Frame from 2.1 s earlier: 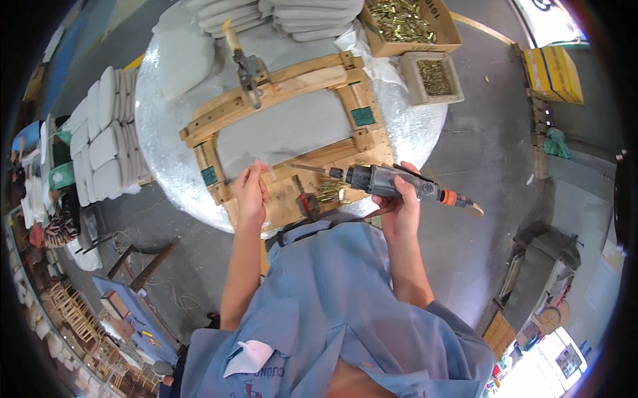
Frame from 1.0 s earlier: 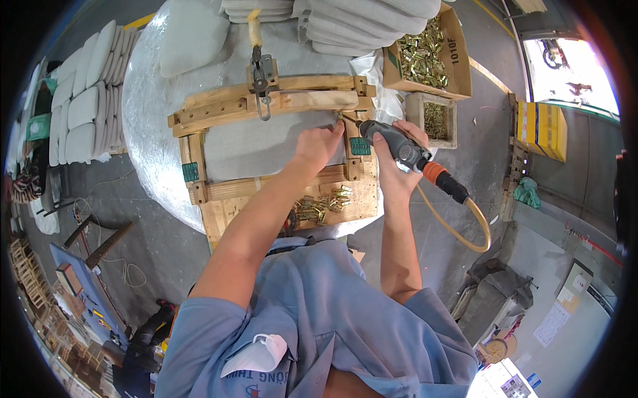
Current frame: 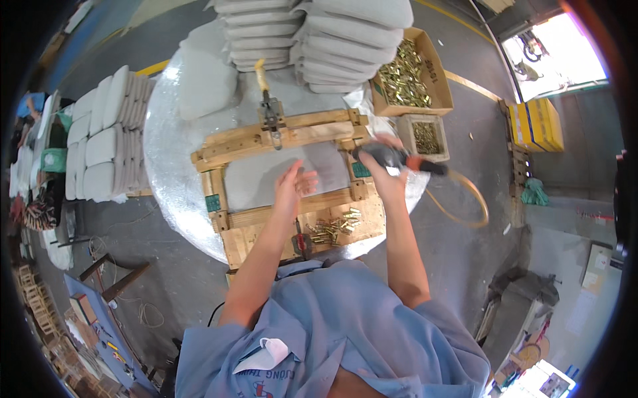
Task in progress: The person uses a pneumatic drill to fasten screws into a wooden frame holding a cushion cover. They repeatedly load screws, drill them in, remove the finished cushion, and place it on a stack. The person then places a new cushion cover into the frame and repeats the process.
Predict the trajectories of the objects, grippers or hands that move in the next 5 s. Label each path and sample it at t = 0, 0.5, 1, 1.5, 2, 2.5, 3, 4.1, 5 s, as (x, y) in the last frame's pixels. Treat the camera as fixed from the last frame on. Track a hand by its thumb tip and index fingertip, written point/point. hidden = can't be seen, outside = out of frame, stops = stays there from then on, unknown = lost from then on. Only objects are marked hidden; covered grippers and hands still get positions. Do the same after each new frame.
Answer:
pneumatic drill: (391, 156) (392, 249) (389, 271) (390, 282) (389, 290) (386, 278) (415, 225) (395, 151) (396, 152)
left hand: (294, 164)/(303, 160) (278, 200)/(305, 193) (284, 219)/(308, 213) (290, 229)/(314, 224) (297, 238)/(309, 241) (291, 239)/(298, 241) (235, 169)/(244, 176) (245, 168)/(253, 175) (246, 169)/(254, 175)
right hand: (363, 154)/(378, 137) (371, 249)/(390, 223) (370, 272)/(387, 246) (372, 281)/(390, 257) (374, 289)/(390, 266) (373, 279)/(387, 255) (393, 215)/(415, 200) (372, 147)/(388, 132) (373, 147)/(391, 133)

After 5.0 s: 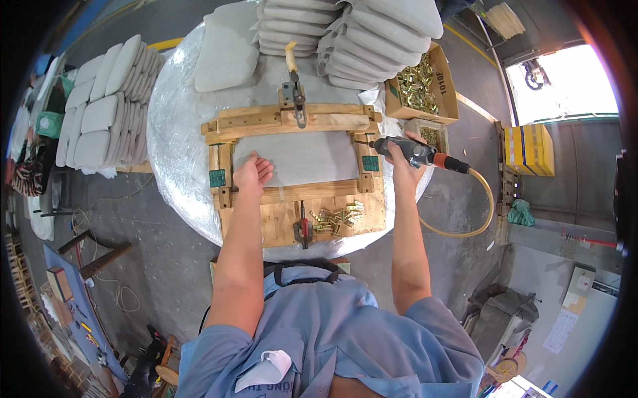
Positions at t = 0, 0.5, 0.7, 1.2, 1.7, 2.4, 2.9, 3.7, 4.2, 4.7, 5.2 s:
pneumatic drill: (411, 151) (405, 141) (407, 117) (397, 112) (400, 153) (327, 255) (311, 258) (322, 232) (314, 219) (327, 228) (279, 176)
left hand: (255, 152)/(262, 160) (256, 153)/(262, 160) (256, 152)/(263, 161) (255, 155)/(262, 165) (250, 154)/(264, 159) (229, 194)/(259, 196) (239, 212)/(245, 218) (247, 209)/(250, 208) (225, 207)/(228, 205) (228, 157)/(226, 150) (240, 163)/(244, 150)
right hand: (390, 144)/(408, 134) (385, 135)/(403, 125) (385, 116)/(400, 107) (372, 116)/(385, 107) (378, 149)/(396, 133) (312, 248)/(336, 229) (294, 253)/(320, 235) (302, 224)/(323, 212) (301, 213)/(315, 201) (307, 219)/(335, 201) (250, 172)/(270, 147)

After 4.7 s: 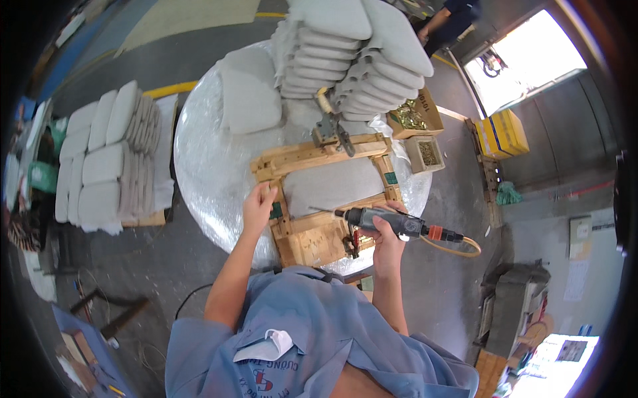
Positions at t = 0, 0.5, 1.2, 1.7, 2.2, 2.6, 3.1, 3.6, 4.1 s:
pneumatic drill: (391, 222) (352, 191) (320, 171) (313, 172) (305, 156) (293, 139) (305, 155) (363, 220) (359, 231)
left hand: (277, 191)/(269, 186) (283, 196)/(282, 184) (287, 198)/(284, 185) (289, 199)/(286, 185) (288, 200)/(285, 187) (287, 199)/(284, 188) (287, 196)/(282, 189) (255, 201)/(278, 196) (267, 208)/(290, 206)
right hand: (376, 219)/(390, 202) (325, 193)/(340, 171) (299, 176)/(309, 156) (294, 175)/(305, 155) (288, 165)/(295, 145) (279, 156)/(284, 142) (285, 167)/(292, 148) (350, 219)/(362, 200) (344, 230)/(359, 211)

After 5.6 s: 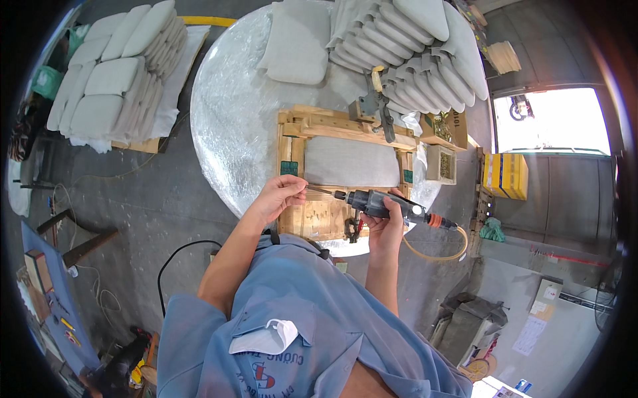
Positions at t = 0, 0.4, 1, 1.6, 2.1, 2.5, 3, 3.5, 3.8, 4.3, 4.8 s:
pneumatic drill: (390, 206) (383, 174) (360, 147) (349, 128) (391, 218) (414, 234) (414, 189) stops
toggle clamp with yellow handle: (379, 105) (379, 105) (379, 105) (379, 105) (379, 105) (379, 105) (379, 105) (379, 105) (360, 104) (391, 100) (379, 103)
toggle clamp with red handle: (353, 228) (353, 228) (353, 228) (353, 228) (353, 228) (353, 228) (353, 228) (353, 228) (353, 228) (353, 228) (342, 219)
left hand: (301, 183)/(304, 181) (303, 180)/(300, 183) (301, 177)/(300, 185) (298, 173)/(299, 182) (314, 220)/(310, 217) (312, 220)/(311, 215) (309, 223)/(309, 218) (349, 74)/(346, 83) (354, 51)/(350, 67) (386, 43)/(380, 58) (319, 163)/(317, 153)
right hand: (388, 200)/(391, 189) (364, 169)/(383, 155) (336, 147)/(353, 133) (323, 133)/(338, 118) (400, 214)/(398, 210) (424, 238)/(414, 234) (420, 196)/(410, 191) (404, 192)/(400, 188) (401, 195)/(401, 193) (390, 208)/(387, 205) (340, 214)/(339, 209)

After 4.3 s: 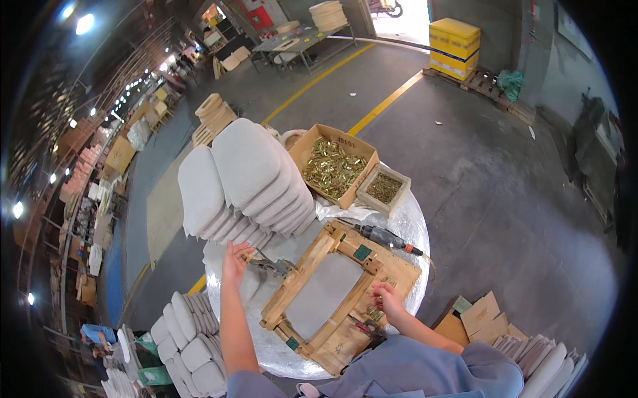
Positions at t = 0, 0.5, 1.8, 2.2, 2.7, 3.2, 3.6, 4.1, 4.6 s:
toggle clamp with red handle: (367, 326) (356, 333) (373, 327) (367, 329) stops
left hand: (228, 242)/(242, 243) (291, 335)/(286, 330) outside (394, 390)/(400, 387) (379, 394)/(384, 391) (322, 389)/(326, 385) outside outside (297, 357)/(296, 354)
right hand: (375, 289)/(374, 287) (353, 330)/(351, 328) (362, 320)/(363, 318) (385, 330)/(384, 327) (389, 338)/(387, 334) (363, 336)/(363, 334) (354, 327)/(357, 327) (345, 332)/(348, 332) (355, 343)/(357, 342)

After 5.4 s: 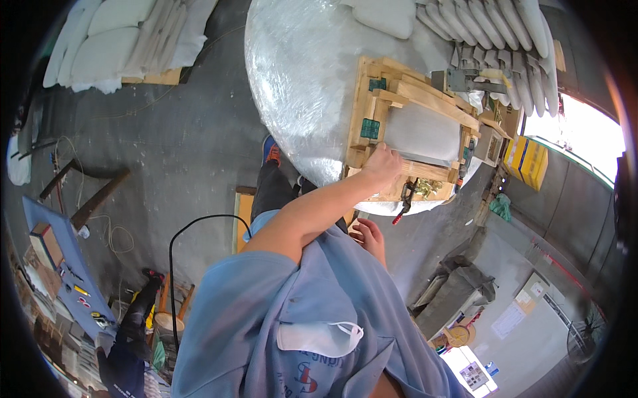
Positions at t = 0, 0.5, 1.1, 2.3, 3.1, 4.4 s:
wooden bar with end blocks: (417, 169) (427, 168) (330, 76) (293, 107) (417, 160) (409, 166)
curved wooden bar: (434, 103) (434, 103) (434, 103) (434, 103) (434, 103) (363, 79)
left hand: (386, 172)/(389, 162) (353, 180)/(359, 155) (303, 137)/(289, 115) (253, 159)/(250, 130) (399, 169)/(411, 156) (321, 120)/(306, 98)
right hand: (361, 226)/(358, 221) (349, 206)/(347, 200) (343, 194)/(341, 188) (360, 204)/(359, 200) (362, 219)/(360, 213) (391, 188)/(388, 184)

